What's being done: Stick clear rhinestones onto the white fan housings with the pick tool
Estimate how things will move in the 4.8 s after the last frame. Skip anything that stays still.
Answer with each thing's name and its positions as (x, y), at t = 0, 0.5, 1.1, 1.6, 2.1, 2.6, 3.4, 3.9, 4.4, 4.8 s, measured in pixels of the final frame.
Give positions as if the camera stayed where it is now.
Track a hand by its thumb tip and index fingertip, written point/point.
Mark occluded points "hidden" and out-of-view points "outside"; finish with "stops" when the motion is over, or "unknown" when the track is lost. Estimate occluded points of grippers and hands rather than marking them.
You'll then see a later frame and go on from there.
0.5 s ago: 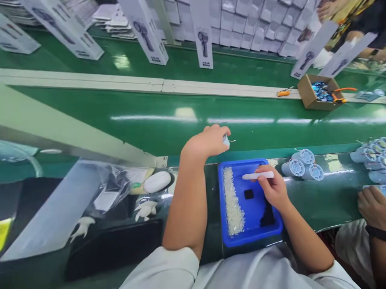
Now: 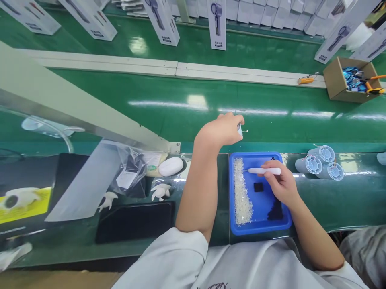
white rhinestone pick tool: (265, 171) (293, 164) (289, 161) (289, 162) (275, 185) (302, 162) (302, 164) (295, 173) (286, 175) (297, 171)
white fan housing: (239, 131) (241, 127) (244, 117) (253, 99) (255, 96) (276, 126) (286, 133) (297, 142) (310, 154) (324, 142)
left hand: (237, 136)/(241, 126) (239, 135)/(242, 124) (247, 126)/(246, 105) (258, 100)/(240, 78) (244, 80)/(249, 84) (278, 113)/(275, 121) (301, 124)/(281, 128) unknown
right hand: (265, 171)/(264, 168) (288, 158)/(291, 164) (286, 157)/(288, 161) (285, 158)/(287, 163) (272, 181)/(274, 183) (298, 169)/(305, 161) (298, 170)/(303, 160) (289, 181)/(291, 181) (283, 180)/(278, 183) (291, 174)/(285, 174)

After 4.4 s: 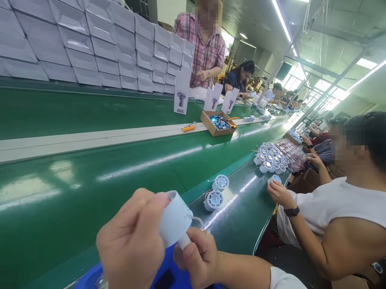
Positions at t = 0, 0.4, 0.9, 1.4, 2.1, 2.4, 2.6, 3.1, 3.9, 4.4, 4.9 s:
white rhinestone pick tool: (185, 242) (196, 224) (199, 215) (210, 234) (206, 233) (201, 230) (203, 226) (171, 228) (150, 238) (184, 209) (183, 207)
white fan housing: (174, 218) (183, 196) (148, 186) (197, 185) (196, 185) (204, 192) (221, 192) stops
white fan housing: hidden hidden hidden hidden hidden hidden hidden hidden outside (18, 230) outside
left hand: (162, 198)/(152, 232) (190, 190)/(183, 192) (156, 184)/(142, 182) (204, 192)/(197, 178) (203, 195)/(193, 178) (202, 204)/(209, 182) (213, 200)/(218, 179) outside (54, 231)/(56, 220) (58, 220)/(74, 203) (53, 201)/(69, 185)
right hand: (177, 258)/(180, 259) (186, 237)/(186, 237) (193, 233)/(183, 222) (208, 243)/(200, 242) (202, 242)/(195, 238) (199, 238)/(191, 236) (200, 231)/(190, 228) (171, 233)/(172, 225) (153, 238)/(143, 239) (177, 208)/(181, 210) (178, 204)/(182, 208)

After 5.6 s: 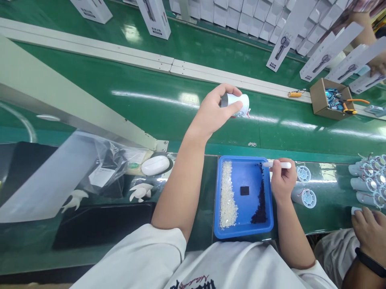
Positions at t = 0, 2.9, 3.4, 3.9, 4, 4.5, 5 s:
white rhinestone pick tool: (277, 165) (272, 183) (281, 172) (281, 171) (279, 168) (306, 188) (294, 182)
white fan housing: (236, 105) hidden hidden (305, 151) (303, 141) (285, 164) (293, 177)
right hand: (275, 161)/(275, 165) (270, 188)/(266, 190) (276, 178)/(272, 176) (276, 177)/(274, 174) (277, 176)/(272, 174) (304, 199)/(297, 188) (295, 187)/(287, 175)

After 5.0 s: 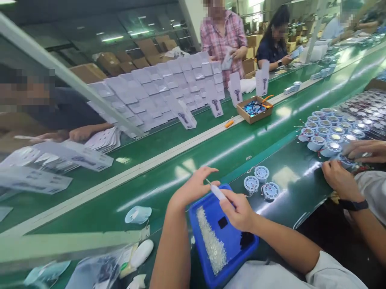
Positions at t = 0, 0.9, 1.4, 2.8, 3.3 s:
white rhinestone pick tool: (221, 196) (207, 199) (213, 197) (214, 206) (213, 184)
white fan housing: (138, 215) (136, 214) (135, 213) (91, 199) (120, 190)
left hand: (220, 182)/(218, 172) (178, 189)/(177, 195) (179, 189)/(177, 195) (142, 166)/(149, 168) (189, 163)/(191, 166)
right hand: (221, 200)/(214, 195) (208, 201)/(205, 198) (211, 196)/(212, 197) (208, 206)/(210, 208) (221, 191)/(207, 183)

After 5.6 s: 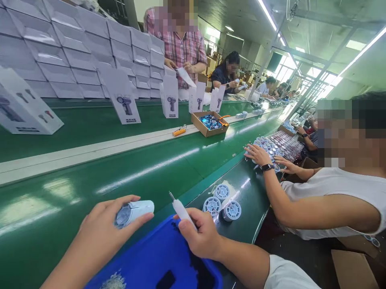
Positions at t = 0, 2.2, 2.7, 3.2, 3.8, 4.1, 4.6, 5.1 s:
white rhinestone pick tool: (183, 214) (165, 234) (168, 235) (176, 225) (181, 225) (178, 227) (196, 199) (194, 198)
white fan housing: hidden (32, 266) hidden hidden (85, 229) (85, 229) (70, 213) (37, 207)
right hand: (177, 224)/(171, 223) (161, 244)/(169, 233) (161, 243)/(164, 235) (172, 229)/(171, 226) (176, 223)/(177, 226) (176, 225)/(177, 228) (191, 196)/(194, 199) (189, 197)/(192, 198)

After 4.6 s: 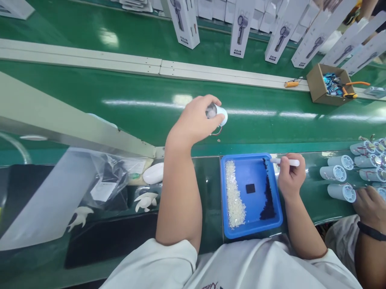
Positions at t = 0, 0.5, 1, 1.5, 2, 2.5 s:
white rhinestone pick tool: (286, 162) (282, 160) (283, 161) (280, 160) (279, 176) (289, 161)
white fan housing: (217, 116) (214, 100) (211, 98) (212, 97) (225, 100) (260, 120)
left hand: (220, 118)/(219, 107) (213, 92)/(214, 86) (208, 87)/(210, 84) (207, 84)/(211, 83) (221, 80)/(211, 92) (262, 110)/(259, 113)
right hand: (282, 157)/(284, 161) (278, 156)/(280, 159) (279, 157)/(281, 160) (277, 158)/(279, 161) (274, 172)/(276, 175) (288, 169)/(296, 159)

